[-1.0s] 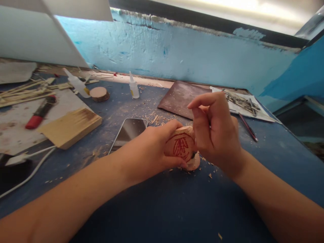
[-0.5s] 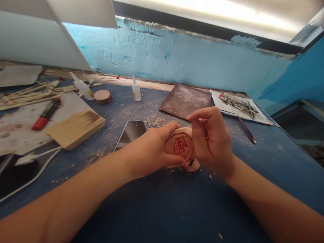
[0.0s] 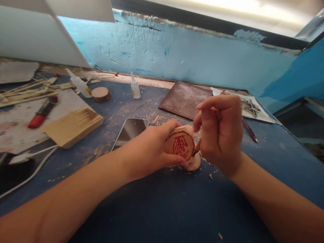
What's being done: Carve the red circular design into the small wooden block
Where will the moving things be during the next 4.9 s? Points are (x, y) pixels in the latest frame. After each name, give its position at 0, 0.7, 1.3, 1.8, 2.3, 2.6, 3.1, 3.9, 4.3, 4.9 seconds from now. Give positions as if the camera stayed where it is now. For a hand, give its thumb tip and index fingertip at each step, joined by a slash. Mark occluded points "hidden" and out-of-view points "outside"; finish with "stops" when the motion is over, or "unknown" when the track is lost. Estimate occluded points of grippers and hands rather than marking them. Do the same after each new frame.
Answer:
wood-handled carving knife: (198, 146) (203, 143) (195, 154) (203, 144) (195, 152) (193, 156) (205, 142) (204, 145) (209, 143) (201, 153)
left hand: (187, 162)/(182, 138) (188, 162)/(183, 136) (188, 161)/(183, 137) (189, 162)/(182, 136) (187, 162)/(179, 142) (188, 161)/(183, 136) (188, 161)/(181, 137) (193, 135)/(183, 140) (193, 142)/(184, 141) (188, 145)/(186, 140)
right hand: (205, 115)/(199, 111) (212, 112)/(206, 110) (192, 118)/(184, 117) (213, 114)/(204, 112) (200, 112)/(190, 110) (197, 117)/(188, 114) (216, 111)/(207, 109) (213, 113)/(204, 112) (218, 112)/(210, 111) (198, 117)/(191, 116)

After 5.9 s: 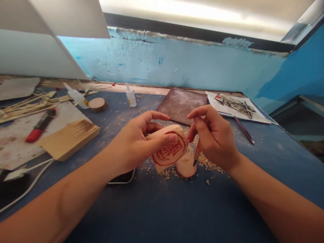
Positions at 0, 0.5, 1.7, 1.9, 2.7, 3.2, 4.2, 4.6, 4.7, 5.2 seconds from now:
small wooden block with red circular design: (169, 147) (175, 163) (174, 155) (172, 155) (174, 154) (172, 153) stops
wood-handled carving knife: (198, 150) (200, 151) (189, 166) (189, 165) (188, 160) (187, 162) (186, 158) (185, 157) (186, 163) (185, 159)
left hand: (180, 136)/(171, 123) (183, 165)/(184, 144) (178, 183)/(182, 144) (177, 183)/(183, 147) (176, 179)/(183, 143) (177, 179)/(182, 147) (178, 177)/(177, 141) (178, 177)/(178, 144) stops
right hand: (194, 120)/(189, 119) (202, 125)/(194, 123) (197, 146)/(189, 147) unknown

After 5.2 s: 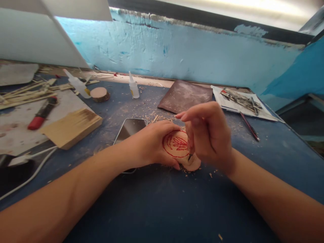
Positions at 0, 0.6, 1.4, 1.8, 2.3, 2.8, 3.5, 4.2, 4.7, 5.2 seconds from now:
small wooden block with red circular design: (177, 144) (177, 145) (178, 145) (178, 145) (178, 144) (178, 144) (179, 146) (179, 145) (182, 139) (181, 145)
wood-handled carving knife: (191, 152) (195, 146) (198, 142) (196, 149) (198, 146) (199, 147) (200, 148) (200, 143) (202, 144) (206, 147)
left hand: (181, 170)/(183, 137) (179, 170)/(182, 135) (180, 169)/(182, 132) (180, 170)/(184, 134) (181, 169)/(183, 133) (182, 170)/(182, 134) (181, 172)/(182, 135) (183, 170)/(184, 128) (187, 146)/(184, 119) (187, 129)/(183, 124)
right hand: (190, 120)/(184, 120) (196, 112)/(190, 114) (205, 107)/(201, 109) (199, 115)/(194, 115) (208, 110)/(201, 112) unknown

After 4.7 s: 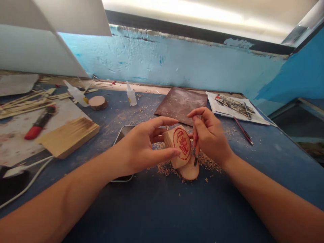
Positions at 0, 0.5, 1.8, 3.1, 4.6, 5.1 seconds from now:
small wooden block with red circular design: (178, 146) (176, 151) (173, 158) stops
wood-handled carving knife: (197, 150) (200, 153) (196, 163) (193, 155) hidden (194, 153)
left hand: (182, 152)/(179, 126) (181, 136)/(178, 130) (178, 172)/(171, 155) (181, 177)/(176, 141) (180, 181)/(177, 150) (181, 181)/(179, 151)
right hand: (192, 116)/(189, 118) (195, 119)/(191, 117) (207, 128)/(204, 125) (200, 124)/(198, 121) unknown

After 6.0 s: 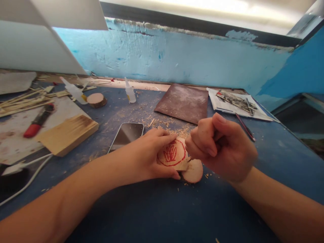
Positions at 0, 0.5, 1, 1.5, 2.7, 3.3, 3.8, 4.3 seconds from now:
left hand: (181, 178)/(180, 150) (182, 178)/(182, 152) (181, 177)/(181, 146) (182, 176)/(182, 153) (184, 175)/(182, 155) (181, 177)/(183, 144) (185, 176)/(181, 153) (180, 175)/(181, 147)
right hand: (223, 105)/(224, 155) (186, 110)/(192, 146) (216, 111)/(224, 152) (191, 117)/(204, 151) (181, 120)/(199, 161) (211, 109)/(224, 146) (178, 117)/(193, 152) (199, 110)/(207, 141)

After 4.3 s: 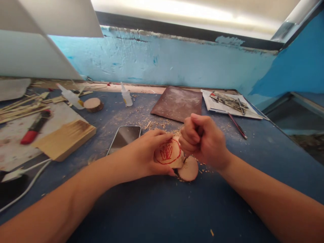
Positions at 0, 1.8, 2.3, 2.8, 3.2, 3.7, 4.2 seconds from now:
right hand: (189, 112)/(197, 140) (190, 111)/(199, 149) (177, 117)/(193, 157) (171, 115)/(192, 152) (192, 103)/(207, 143) (190, 104)/(201, 139) (177, 118)/(191, 148)

